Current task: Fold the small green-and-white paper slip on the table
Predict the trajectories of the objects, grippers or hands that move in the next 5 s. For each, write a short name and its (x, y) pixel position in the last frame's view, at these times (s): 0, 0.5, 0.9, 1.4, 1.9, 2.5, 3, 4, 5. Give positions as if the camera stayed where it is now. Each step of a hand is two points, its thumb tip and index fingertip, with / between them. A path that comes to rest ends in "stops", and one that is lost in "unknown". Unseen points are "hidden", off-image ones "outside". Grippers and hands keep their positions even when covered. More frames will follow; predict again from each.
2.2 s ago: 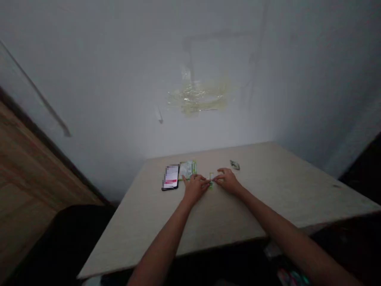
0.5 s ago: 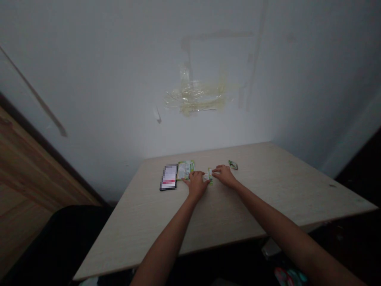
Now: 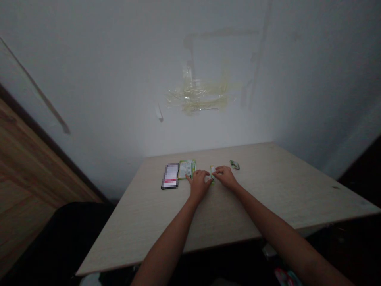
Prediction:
left hand: (211, 179)/(210, 175) (210, 178)/(209, 175) (210, 178)/(210, 176) (210, 177)/(210, 175) (209, 177)/(208, 175) (206, 180)/(207, 176) (202, 182)/(205, 179) (209, 183)/(207, 179) (210, 183)/(209, 176)

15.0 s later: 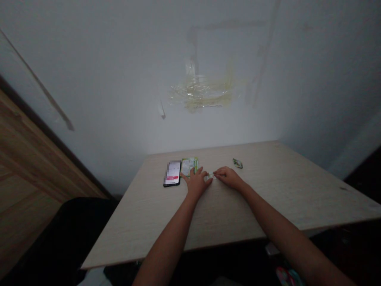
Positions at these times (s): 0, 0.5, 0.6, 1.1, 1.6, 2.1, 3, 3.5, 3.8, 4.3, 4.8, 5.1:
right hand: (216, 176)/(213, 177) (216, 175)/(215, 175) (217, 176)/(215, 175) (215, 180)/(215, 175) (216, 180)/(214, 180) (217, 177)/(213, 175) (215, 179)/(213, 180) (214, 179)/(213, 180) (214, 178)/(213, 179) (215, 179)/(216, 175) (221, 171)/(220, 171) (216, 178)/(215, 176)

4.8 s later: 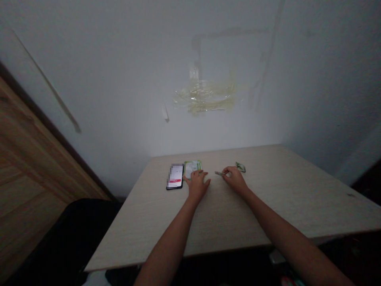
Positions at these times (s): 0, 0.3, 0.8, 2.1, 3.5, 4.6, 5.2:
small green-and-white paper slip: (219, 174) (216, 178) (216, 181) stops
left hand: (209, 180)/(208, 174) (210, 180)/(210, 177) (212, 182)/(211, 179) stops
right hand: (224, 175)/(222, 174) (219, 181)/(217, 179) (219, 180)/(215, 179) (220, 181)/(216, 180) (219, 180)/(217, 178) (221, 181)/(217, 178) (217, 186)/(217, 179)

